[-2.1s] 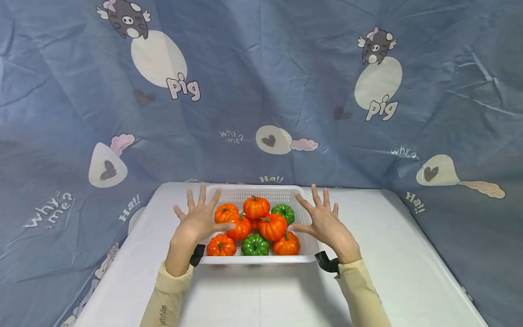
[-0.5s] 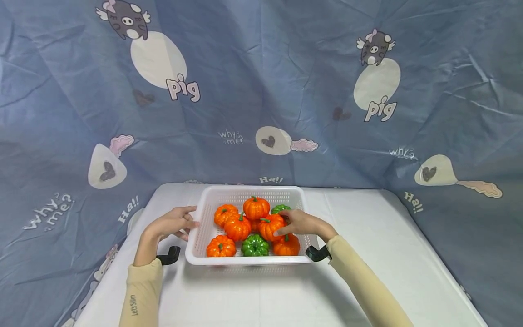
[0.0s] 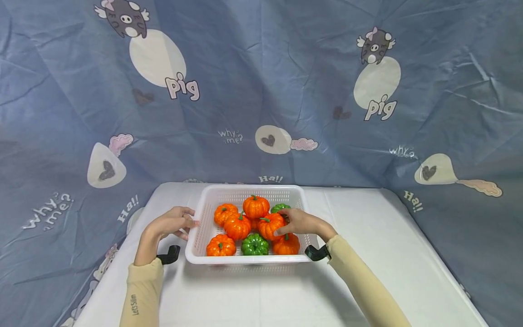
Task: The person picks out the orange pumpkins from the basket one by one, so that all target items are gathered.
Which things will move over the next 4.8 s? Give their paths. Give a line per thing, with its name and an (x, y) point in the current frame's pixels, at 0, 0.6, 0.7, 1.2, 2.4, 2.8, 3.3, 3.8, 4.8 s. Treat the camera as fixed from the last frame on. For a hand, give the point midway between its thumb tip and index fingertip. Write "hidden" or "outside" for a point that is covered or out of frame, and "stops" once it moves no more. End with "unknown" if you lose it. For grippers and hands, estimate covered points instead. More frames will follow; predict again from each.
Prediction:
orange toy pumpkin: (271, 227) (273, 228) (275, 228) (290, 219) (332, 199) (334, 202) (331, 208) stops
right hand: (270, 224) (272, 225) (273, 225) (288, 217) (331, 198) (333, 202) (331, 207) (329, 209) (333, 196)

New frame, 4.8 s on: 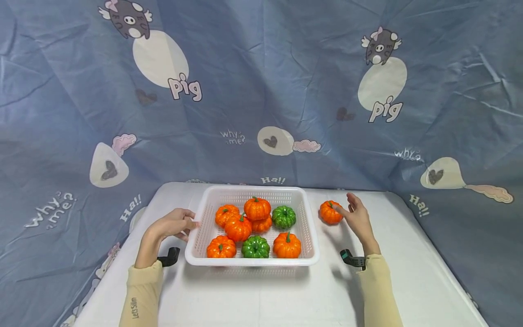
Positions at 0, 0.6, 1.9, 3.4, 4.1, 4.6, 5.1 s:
orange toy pumpkin: (257, 208) (257, 208) (257, 208) (256, 208) (261, 212) (270, 216) (280, 221)
right hand: (336, 199) (313, 199) (275, 218) (253, 207) (258, 211) (269, 214) (279, 220)

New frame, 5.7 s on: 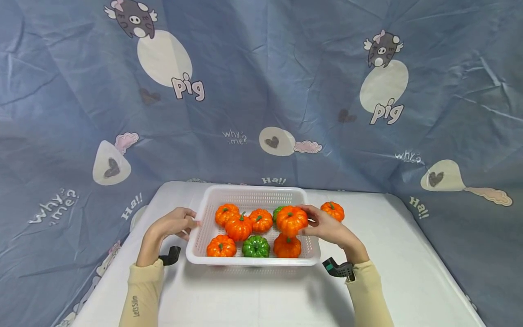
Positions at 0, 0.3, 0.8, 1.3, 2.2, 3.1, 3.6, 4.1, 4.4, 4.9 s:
orange toy pumpkin: (292, 221) (304, 216) (332, 208) (349, 204) (358, 209) (357, 218) stops
right hand: (291, 220) (303, 215) (332, 209) (347, 206) (358, 211) (357, 221) (363, 217) (353, 205) (339, 204) (316, 208)

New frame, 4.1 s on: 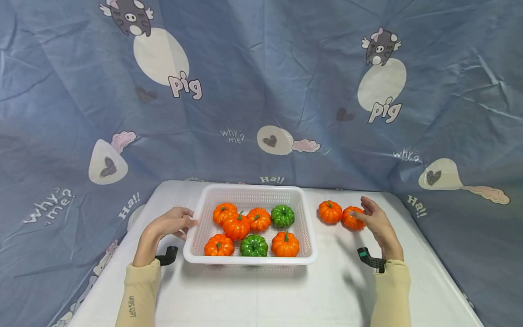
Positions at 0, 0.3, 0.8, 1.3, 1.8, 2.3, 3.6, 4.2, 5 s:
orange toy pumpkin: (285, 244) (285, 244) (285, 244) (285, 244) (285, 244) (285, 244) (281, 244) (279, 237) (286, 226)
right hand: (351, 204) (337, 203) (314, 207) (291, 215) (280, 228) (275, 239) (276, 245) (274, 234) (282, 222)

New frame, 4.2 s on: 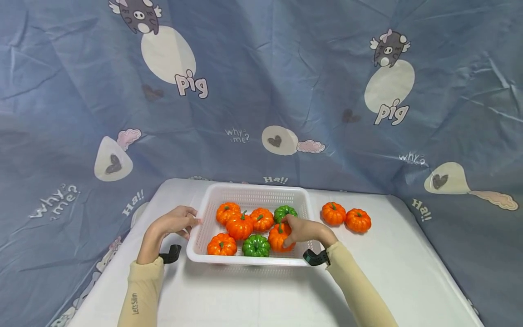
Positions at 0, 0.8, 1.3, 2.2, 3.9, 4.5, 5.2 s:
orange toy pumpkin: (282, 238) (290, 227) (298, 225) (338, 217) (387, 226) (384, 229) (384, 231)
right hand: (277, 235) (286, 223) (294, 223) (337, 215) (386, 226) stops

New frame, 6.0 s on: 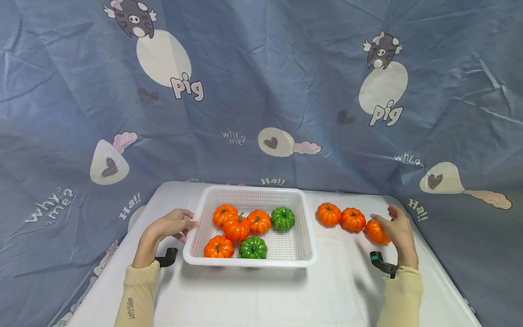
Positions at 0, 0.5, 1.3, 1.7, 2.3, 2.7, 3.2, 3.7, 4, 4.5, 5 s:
right hand: (376, 211) (353, 204) (302, 208) (284, 213) (247, 216) (236, 221) (233, 226) stops

